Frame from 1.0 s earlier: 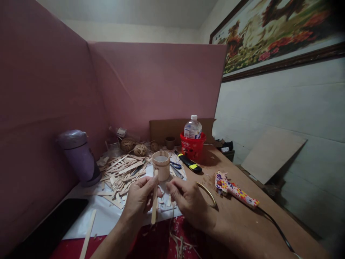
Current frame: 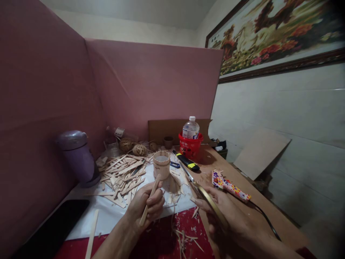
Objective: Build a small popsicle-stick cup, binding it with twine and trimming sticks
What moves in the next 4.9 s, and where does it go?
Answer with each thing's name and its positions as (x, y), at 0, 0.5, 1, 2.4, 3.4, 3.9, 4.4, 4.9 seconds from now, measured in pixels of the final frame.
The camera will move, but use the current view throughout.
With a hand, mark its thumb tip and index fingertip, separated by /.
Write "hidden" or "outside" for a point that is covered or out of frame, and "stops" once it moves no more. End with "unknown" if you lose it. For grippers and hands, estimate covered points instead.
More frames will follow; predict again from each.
wooden popsicle stick: (150, 199) (152, 206) (161, 212) (175, 192) (179, 191) (177, 190) (178, 192) (177, 189)
gold-handled scissors: (198, 189) (195, 177) (183, 178) (192, 171) (195, 172) stops
left hand: (160, 186)/(161, 187) (157, 175)/(165, 194) (164, 181)/(182, 213) (180, 190)/(178, 197) (182, 193)/(179, 202) (178, 188)/(175, 198) (181, 194)/(180, 203) (176, 188)/(177, 199)
right hand: (197, 198)/(194, 194) (186, 190)/(188, 177) (173, 193)/(179, 176) (181, 180)/(184, 173) (183, 186)/(187, 175) (182, 182)/(185, 174) stops

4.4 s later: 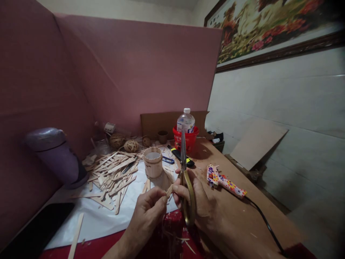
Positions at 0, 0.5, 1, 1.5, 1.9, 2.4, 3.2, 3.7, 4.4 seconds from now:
wooden popsicle stick: (168, 194) (166, 191) (168, 192) hidden hidden hidden (162, 214) (162, 217) (162, 218)
gold-handled scissors: (185, 174) (184, 173) (184, 178) (176, 184) (176, 185) (176, 186) (184, 178) (184, 179) (179, 185)
left hand: (170, 196)/(170, 205) (166, 189)/(167, 201) (169, 193)/(169, 191) (165, 195)/(168, 201) (166, 197)/(167, 201) (164, 194)/(166, 201) (161, 189)/(161, 201) (169, 194)/(169, 201) (168, 194)/(168, 202)
right hand: (172, 185)/(177, 174) (172, 184)/(177, 172) (170, 186)/(178, 174) (166, 200)/(173, 182) (166, 201)/(172, 183) (166, 204)/(172, 183) (173, 188)/(179, 177) (173, 188)/(179, 178) (168, 199)/(176, 183)

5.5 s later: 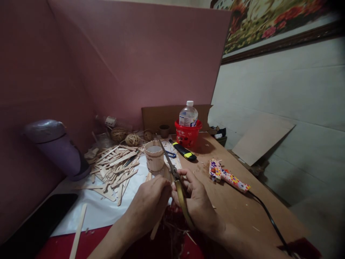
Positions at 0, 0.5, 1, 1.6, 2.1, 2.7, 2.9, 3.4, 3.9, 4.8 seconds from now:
wooden popsicle stick: (160, 217) (166, 222) (183, 215) (182, 222) (186, 220) (185, 218) (183, 219) (180, 211) (178, 214) (167, 217)
gold-handled scissors: (177, 182) (178, 179) (179, 179) (176, 184) (177, 183) (176, 183) (176, 183) (180, 178) (178, 180) (185, 169)
left hand: (169, 186)/(170, 196) (169, 188)/(171, 195) (170, 185)/(169, 189) (166, 190)/(169, 198) (167, 187)/(168, 197) (167, 185)/(169, 197) (157, 175)/(155, 191) (169, 183)/(165, 194) (172, 185)/(171, 195) (169, 188)/(169, 188)
right hand: (168, 197)/(173, 178) (169, 193)/(174, 178) (170, 194)/(173, 179) (170, 201)/(172, 184) (169, 198)/(173, 182) (167, 198)/(172, 182) (168, 199)/(172, 183) (169, 193)/(175, 177) (165, 196)/(174, 179) (175, 179)/(181, 164)

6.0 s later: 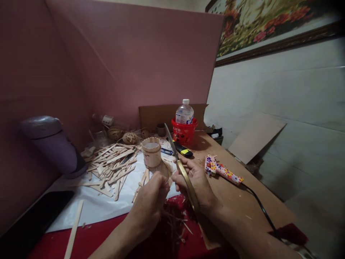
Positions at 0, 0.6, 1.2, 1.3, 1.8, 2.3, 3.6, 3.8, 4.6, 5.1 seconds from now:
wooden popsicle stick: hidden (163, 206) (165, 196) (163, 198) (166, 188) (171, 176) (167, 191) (170, 194) (173, 178) (157, 162)
gold-handled scissors: (180, 164) (177, 168) (183, 163) (182, 163) (192, 158) (199, 154) (180, 166) (180, 165) (193, 156) (195, 190)
left hand: (166, 183)/(165, 193) (167, 183)/(170, 190) (162, 182)/(164, 185) (163, 180)/(162, 184) (172, 185)/(169, 186) (166, 179)/(169, 180) (171, 188)/(174, 196) (172, 186)/(172, 199) (171, 188)/(174, 198) (156, 172)/(163, 180)
right hand: (170, 175)/(174, 163) (168, 178)/(172, 167) (174, 170)/(178, 161) (173, 173)/(177, 163) (181, 165)/(186, 159) (186, 161)/(194, 157) (171, 177)/(176, 162) (171, 176)/(177, 162) (182, 159)/(188, 156) (202, 213)/(196, 185)

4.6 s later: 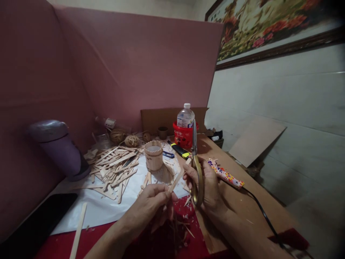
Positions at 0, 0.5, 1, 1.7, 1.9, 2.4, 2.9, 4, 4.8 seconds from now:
wooden popsicle stick: (176, 182) (161, 166) (161, 169) (155, 169) (156, 170) (152, 170) (149, 166) (151, 136) (157, 150)
gold-handled scissors: (196, 160) (198, 194) (192, 194) (192, 196) (191, 195) (200, 176) (185, 187) (175, 179) (175, 179)
left hand: (174, 192)/(177, 201) (160, 175)/(166, 184) (160, 176)/(164, 187) (155, 173)/(160, 185) (156, 173)/(162, 185) (151, 173)/(156, 183) (150, 170)/(155, 179) (153, 149)/(155, 157) (151, 155)/(153, 167)
right hand: (185, 164)/(190, 160) (205, 217)/(199, 189) (206, 213)/(197, 187) (204, 215)/(196, 190) (204, 213)/(195, 188) (201, 191)/(200, 178) (194, 203)/(189, 185) (164, 148)/(164, 154) (159, 139)/(159, 147)

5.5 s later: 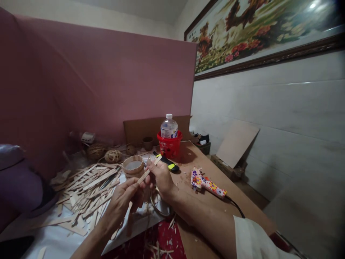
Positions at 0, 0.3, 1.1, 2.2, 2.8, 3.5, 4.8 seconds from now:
wooden popsicle stick: (146, 174) (150, 177) (148, 178) (151, 180) (152, 178) stops
left hand: (141, 181)/(144, 190) (145, 184)/(145, 196) (146, 182)/(148, 193) (147, 185)/(149, 197) (147, 186)/(152, 195) (148, 185)/(151, 194) (146, 182)/(151, 193)
right hand: (147, 158)/(146, 169) (151, 163)/(151, 172) (149, 165)/(149, 175) (151, 165)/(151, 175) (154, 163)/(153, 173) (154, 163)/(153, 173) (154, 165)/(154, 177)

